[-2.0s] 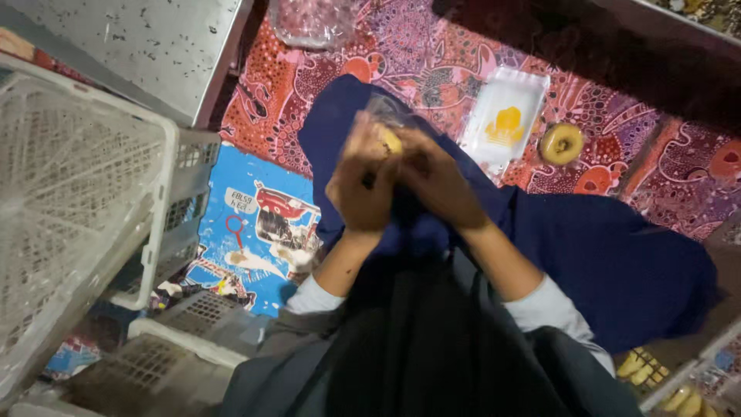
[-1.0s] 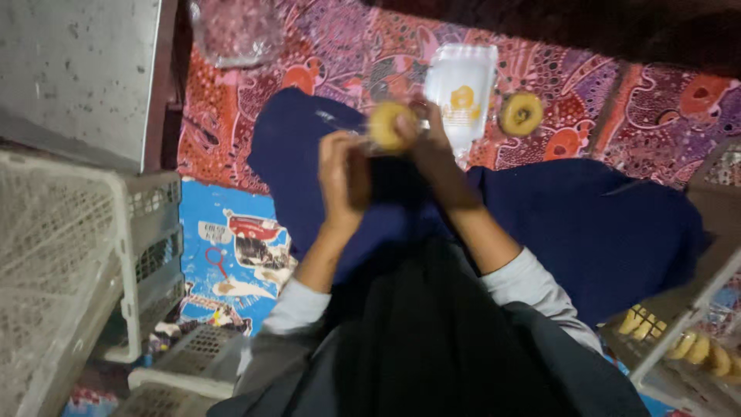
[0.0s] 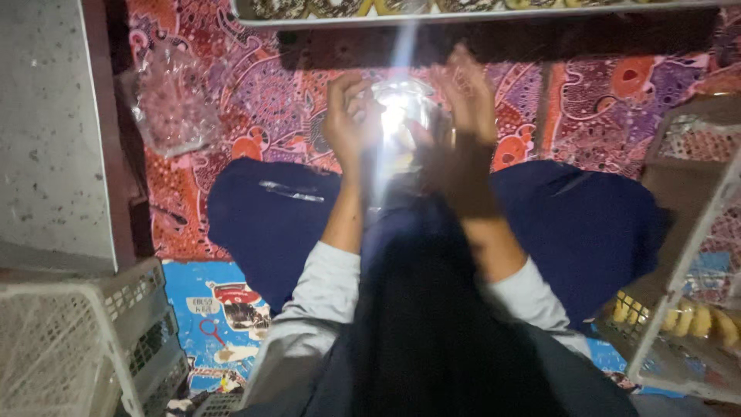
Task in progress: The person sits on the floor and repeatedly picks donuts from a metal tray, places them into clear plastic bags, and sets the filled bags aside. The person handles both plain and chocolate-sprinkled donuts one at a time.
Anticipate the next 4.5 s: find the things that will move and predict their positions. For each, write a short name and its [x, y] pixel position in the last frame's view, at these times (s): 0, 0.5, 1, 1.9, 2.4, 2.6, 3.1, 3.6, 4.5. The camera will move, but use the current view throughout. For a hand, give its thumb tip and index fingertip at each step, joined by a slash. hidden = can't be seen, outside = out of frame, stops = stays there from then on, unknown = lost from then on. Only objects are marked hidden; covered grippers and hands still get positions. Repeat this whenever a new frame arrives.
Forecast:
ring donut: [422, 155] [459, 142] [459, 142] [459, 142] [459, 142] [459, 142] [459, 142] [459, 142] hidden
clear plastic bag with yellow logo: [420, 156] [458, 142] [458, 142] [458, 142] [458, 142] [458, 142] [458, 142] [458, 142] hidden
chocolate-sprinkled donut: hidden hidden outside [288, 230] [261, 280] [245, 281] [254, 251] [269, 232] [461, 119]
clear plastic bag with yellow logo: [403, 110] [442, 63] [380, 31] [288, 230] [255, 260] [236, 266] [247, 242] [266, 230] [461, 119]
left hand: [376, 95]/[361, 72] [410, 26]/[400, 15] [316, 7]/outside [262, 243]/[268, 234] [225, 260]/[238, 250] [235, 251]/[238, 237] [215, 271]/[212, 249] [238, 249]/[246, 245] [451, 132]/[442, 125]
right hand: [410, 113]/[419, 76] [482, 80]/[475, 74] outside [290, 241]/[294, 219] [263, 275]/[268, 267] [233, 287]/[206, 281] [273, 274]/[256, 225] [283, 205]/[282, 206] [471, 116]/[481, 102]

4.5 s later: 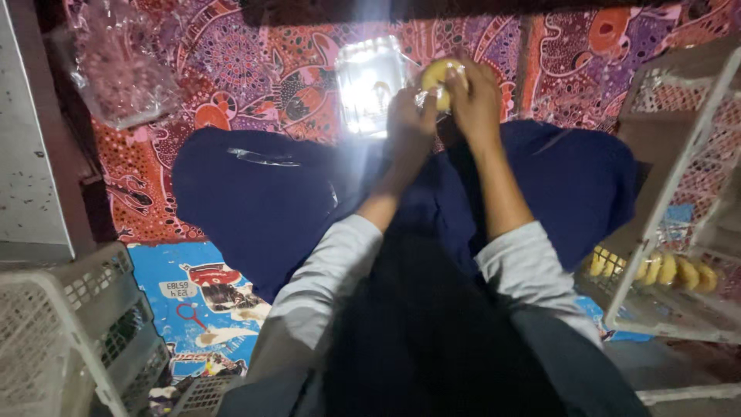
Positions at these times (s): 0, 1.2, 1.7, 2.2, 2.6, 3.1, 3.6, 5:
chocolate-sprinkled donut: hidden hidden hidden hidden outside [392, 67] hidden [193, 299]
clear plastic bag with yellow logo: hidden [407, 87] [433, 78] [425, 68] outside [400, 38] [300, 189] [234, 215]
left hand: [431, 98]/[421, 92] [412, 96]/[420, 84] [408, 73]/[398, 31] [409, 38]/[396, 18] outside [316, 29]/outside [274, 207]/[274, 197] [222, 236]/[217, 225]
right hand: [452, 81]/[461, 65] [692, 193]/[694, 183] [469, 97]/[478, 61] [463, 86]/[460, 71] outside [415, 79]/[442, 2] [303, 185]/[301, 170] [287, 204]/[267, 162]

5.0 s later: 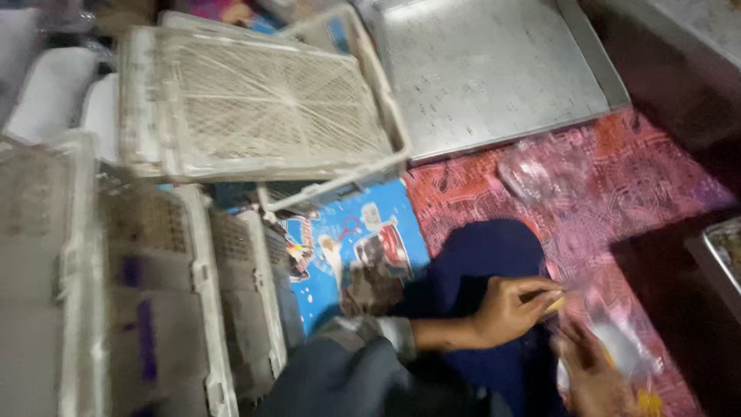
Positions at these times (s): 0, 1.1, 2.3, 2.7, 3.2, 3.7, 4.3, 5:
chocolate-sprinkled donut: [555, 305] [555, 310] hidden outside stops
clear plastic bag with yellow logo: [565, 297] [561, 308] hidden outside stops
chocolate-sprinkled donut: hidden hidden hidden outside outside outside [597, 329] [579, 297]
clear plastic bag with yellow logo: hidden hidden [668, 371] [735, 394] outside outside [562, 313] [565, 281]
left hand: [558, 296]/[564, 290] [541, 297]/[533, 297] [663, 337]/[676, 325] [727, 389]/outside [734, 313]/outside outside [548, 286]/[555, 289] [551, 282]/[555, 267]
right hand: [554, 324]/[576, 298] [554, 330]/[556, 332] [698, 382]/[718, 379] outside outside outside [578, 323]/[582, 319] [567, 321]/[582, 298]

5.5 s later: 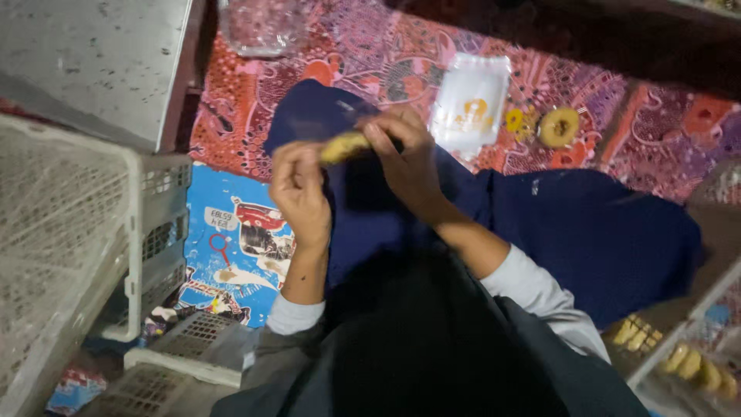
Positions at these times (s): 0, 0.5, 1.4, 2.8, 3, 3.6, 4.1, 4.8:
chocolate-sprinkled donut: [345, 147] [476, 139] [584, 162] stops
clear plastic bag with yellow logo: [343, 142] [475, 138] [584, 162] stops
chocolate-sprinkled donut: hidden hidden hidden hidden hidden outside [634, 23] [448, 92]
clear plastic bag with yellow logo: hidden hidden [474, 117] [546, 93] [609, 82] [613, 10] outside [454, 90]
left hand: [313, 158]/[321, 157] [446, 139]/[440, 134] [467, 102]/[464, 84] [517, 70]/[519, 63] [582, 94]/[588, 89] outside outside [458, 119]/[464, 102]
right hand: [374, 137]/[369, 135] [484, 141]/[489, 134] [491, 136]/[494, 127] [593, 93]/[607, 77] [599, 100]/[611, 77] outside [640, 61]/[708, 13] [476, 117]/[477, 92]

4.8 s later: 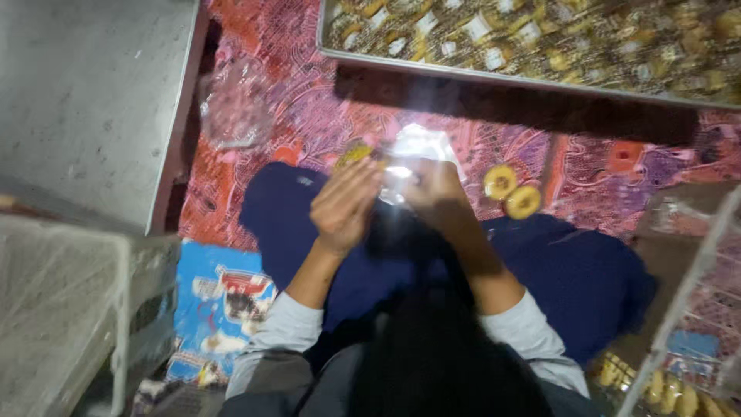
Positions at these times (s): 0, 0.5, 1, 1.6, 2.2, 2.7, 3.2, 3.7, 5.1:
chocolate-sprinkled donut: [361, 164] [284, 241] [283, 231] [296, 221] [418, 181] [517, 189] [553, 197] [681, 345] hidden
clear plastic bag with yellow logo: [366, 162] [283, 225] [287, 221] [296, 216] [418, 181] [517, 189] [553, 197] [681, 345] hidden
clear plastic bag with yellow logo: hidden hidden hidden hidden hidden hidden hidden [425, 164] [534, 97]
left hand: [373, 185]/[373, 171] [268, 225]/[267, 215] [256, 223]/[265, 209] [259, 227]/[270, 227] [396, 201]/[393, 196] [500, 212]/[494, 210] [527, 223]/[533, 197] [419, 144]/[417, 133] [537, 70]/[529, 62]
right hand: [390, 181]/[388, 161] [285, 235]/[283, 227] [313, 185]/[312, 165] [312, 202]/[313, 202] [435, 185]/[431, 182] [527, 194]/[532, 183] [554, 205]/[574, 175] [653, 340]/[691, 338] [589, 114]/[585, 115]

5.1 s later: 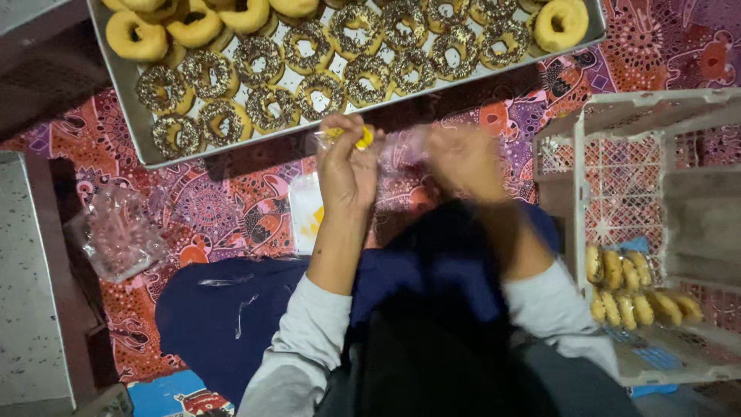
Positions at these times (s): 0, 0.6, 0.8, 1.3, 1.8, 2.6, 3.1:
chocolate-sprinkled donut: hidden [439, 154] [347, 163] [272, 236] [199, 385] [232, 359] [229, 335]
clear plastic bag with yellow logo: [368, 142] [320, 122] [334, 146] [267, 233] [195, 370] [224, 348] [227, 336]
left hand: [354, 122]/[344, 116] [278, 116]/[300, 102] [272, 141]/[298, 106] [315, 276]/[296, 253] [187, 354]/[195, 342] [185, 356]/[191, 340] [205, 353]/[213, 357]
right hand: [427, 135]/[426, 135] [443, 154]/[449, 122] [355, 194]/[370, 152] [311, 245]/[305, 221] [195, 382]/[184, 375] [233, 328]/[226, 329] [256, 308]/[258, 300]

